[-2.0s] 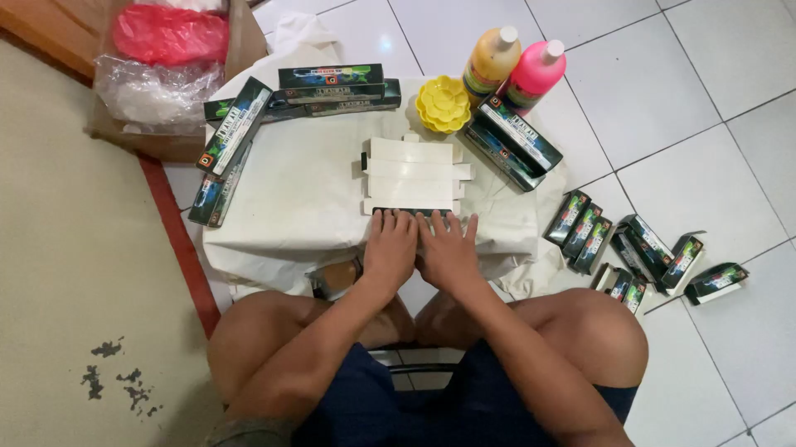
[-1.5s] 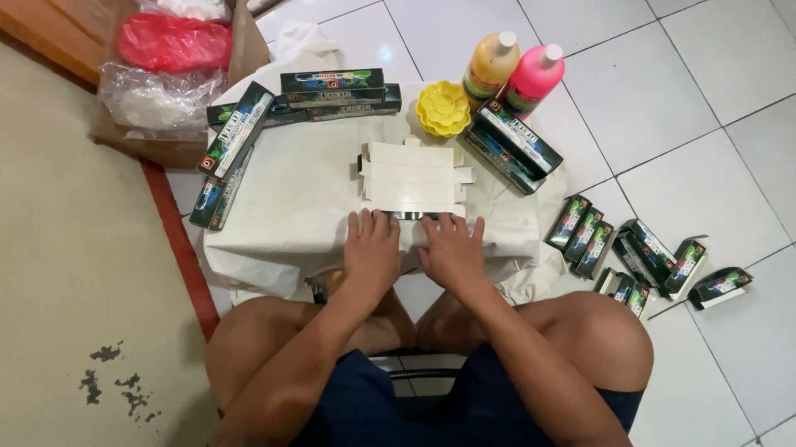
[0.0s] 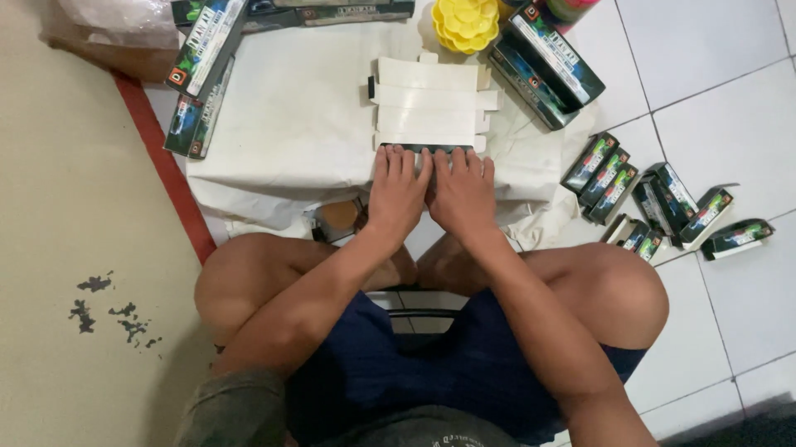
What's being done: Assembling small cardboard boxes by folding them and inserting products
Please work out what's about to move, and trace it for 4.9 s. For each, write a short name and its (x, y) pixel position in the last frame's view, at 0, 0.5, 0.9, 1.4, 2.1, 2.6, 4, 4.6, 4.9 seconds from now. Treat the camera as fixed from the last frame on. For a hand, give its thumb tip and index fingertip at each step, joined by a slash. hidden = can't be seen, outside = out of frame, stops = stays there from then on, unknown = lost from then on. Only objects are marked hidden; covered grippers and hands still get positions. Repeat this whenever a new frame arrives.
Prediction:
dark printed cardboard box with white interior: (428, 107) (428, 107) (428, 107) (426, 112) (431, 126) (434, 123) (435, 116) (437, 110) (438, 109)
left hand: (420, 180)/(425, 152) (416, 193)/(416, 156) (416, 182)/(416, 152) (414, 192)/(420, 158) (387, 175)/(387, 161) (396, 159)/(393, 153) (425, 165)/(430, 146) (433, 160)/(434, 143) (434, 159)/(438, 144)
right hand: (436, 188)/(440, 153) (435, 186)/(442, 152) (436, 187)/(445, 154) (435, 194)/(436, 161) (448, 172)/(451, 167) (467, 162)/(466, 155) (432, 173)/(441, 143) (435, 168)/(449, 142) (437, 167)/(448, 142)

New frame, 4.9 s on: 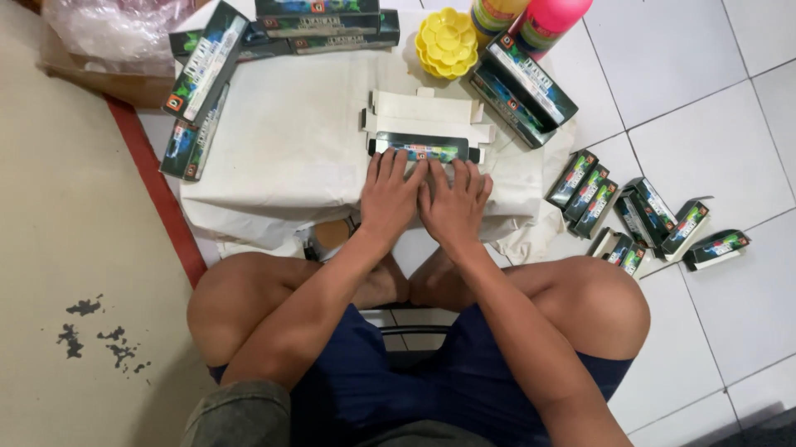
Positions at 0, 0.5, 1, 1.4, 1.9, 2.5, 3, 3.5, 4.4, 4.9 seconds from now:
left hand: (420, 177)/(424, 163) (422, 179)/(424, 161) (410, 200)/(408, 160) (421, 208)/(407, 162) (418, 200)/(418, 164) (419, 196)/(426, 167) (416, 205)/(424, 167) (413, 192)/(421, 164) (414, 202)/(426, 168) (420, 203)/(427, 168)
right hand: (424, 185)/(433, 161) (426, 185)/(436, 163) (435, 206)/(442, 168) (430, 214)/(440, 167) (435, 209)/(441, 164) (432, 207)/(436, 167) (432, 209)/(435, 167) (435, 210)/(440, 167) (425, 207)/(438, 164) (427, 208)/(438, 165)

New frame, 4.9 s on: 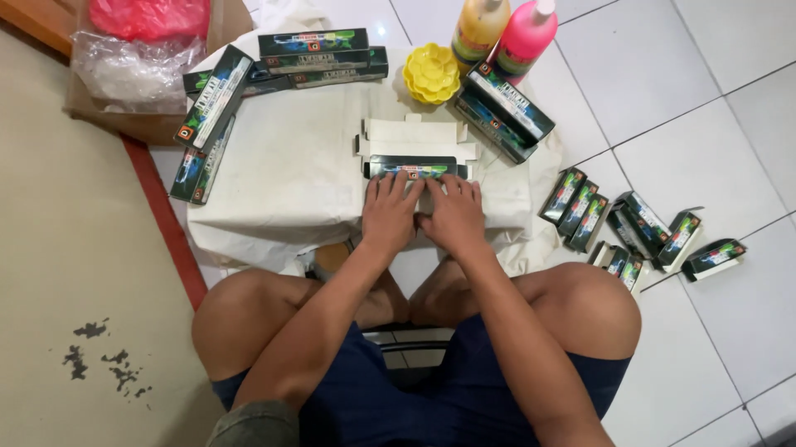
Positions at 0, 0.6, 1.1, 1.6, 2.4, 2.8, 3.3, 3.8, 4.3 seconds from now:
dark printed cardboard box with white interior: (413, 151) (412, 163) (412, 163) (414, 167) (412, 177) (413, 167) (412, 168) (415, 171) (416, 175)
left hand: (415, 218)/(419, 184) (409, 224)/(404, 184) (394, 208)/(395, 180) (386, 194)/(390, 185) (379, 201)/(396, 180) (386, 203)/(391, 191) (385, 191)/(387, 190) (397, 192)/(392, 189) (393, 201)/(396, 192)
right hand: (421, 222)/(429, 181) (426, 201)/(428, 174) (431, 217)/(428, 186) (434, 210)/(429, 180) (421, 209)/(422, 175) (436, 204)/(432, 183) (432, 189)/(433, 190) (420, 210)/(418, 188) (430, 211)/(425, 190)

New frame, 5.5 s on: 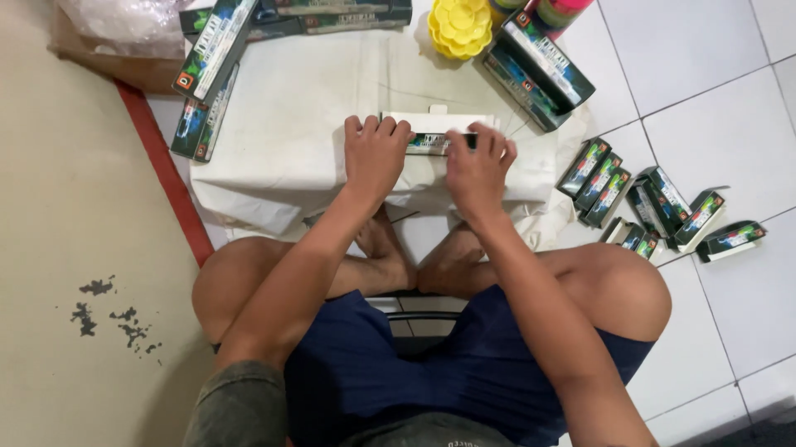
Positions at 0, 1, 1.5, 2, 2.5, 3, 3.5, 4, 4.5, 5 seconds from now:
left hand: (412, 134)/(401, 133) (423, 164)/(427, 152) (425, 160)/(426, 152) (409, 159)/(407, 154) (412, 159)/(408, 150) (422, 168)/(407, 153) (411, 160)/(413, 135) (406, 157)/(411, 145) (406, 149)/(408, 117) (398, 125)/(399, 130)
right hand: (452, 149)/(451, 137) (433, 176)/(439, 150) (436, 177)/(445, 151) (445, 174)/(454, 154) (457, 163)/(460, 156) (461, 156)/(466, 137) (456, 159)/(465, 133) (452, 164)/(463, 142) (458, 165)/(463, 148) (469, 146)/(473, 138)

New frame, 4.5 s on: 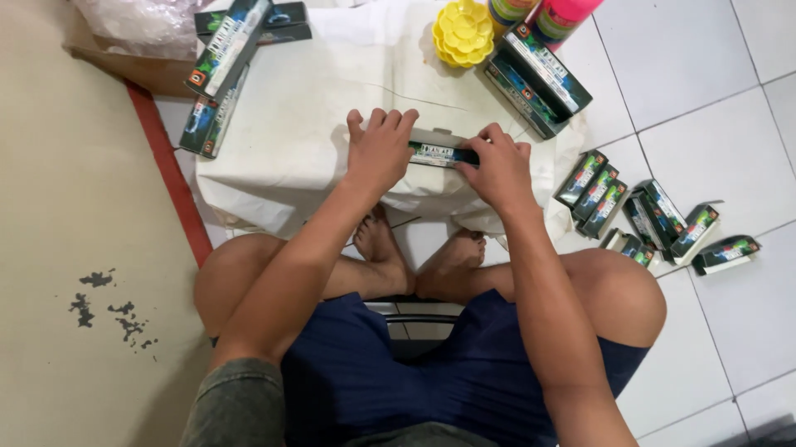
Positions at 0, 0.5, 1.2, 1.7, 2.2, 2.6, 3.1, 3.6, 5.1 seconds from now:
dark printed cardboard box with white interior: (438, 149) (440, 134) (440, 142) (443, 137) (437, 148) (437, 146) (439, 140) (437, 137) (435, 123)
left hand: (408, 151)/(412, 120) (402, 126)/(403, 131) (409, 123)/(406, 133) (418, 128)/(413, 142) (413, 178)/(411, 165) (416, 167)/(412, 161) (403, 142)/(409, 128) (429, 177)/(438, 156) (432, 157)/(433, 140)
right hand: (459, 168)/(464, 151) (470, 149)/(475, 141) (460, 160)/(459, 150) (477, 154)/(473, 146) (460, 184)/(458, 175) (469, 170)/(461, 167) (463, 159)/(472, 140) (437, 182)/(445, 156) (437, 157)/(450, 140)

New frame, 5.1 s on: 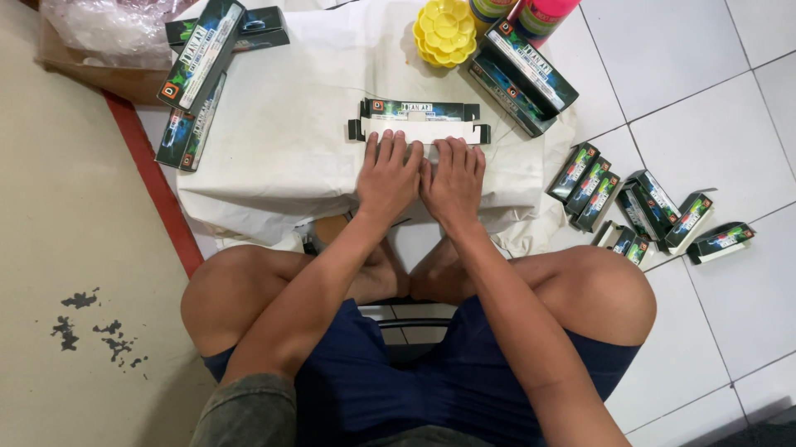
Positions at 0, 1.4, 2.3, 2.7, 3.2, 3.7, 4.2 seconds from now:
dark printed cardboard box with white interior: (419, 125) (417, 148) (423, 146) (424, 92) (382, 128) (440, 187) (433, 182)
left hand: (417, 161)/(417, 143) (400, 174)/(410, 144) (394, 163)/(412, 128) (411, 160)/(342, 102) (381, 146)/(384, 138) (424, 181)/(423, 204) (413, 166)/(422, 162)
right hand: (422, 160)/(436, 143) (451, 160)/(464, 134) (441, 167)/(453, 166) (456, 144)/(471, 139) (412, 190)/(433, 163) (455, 167)/(465, 133) (450, 162)/(475, 139)

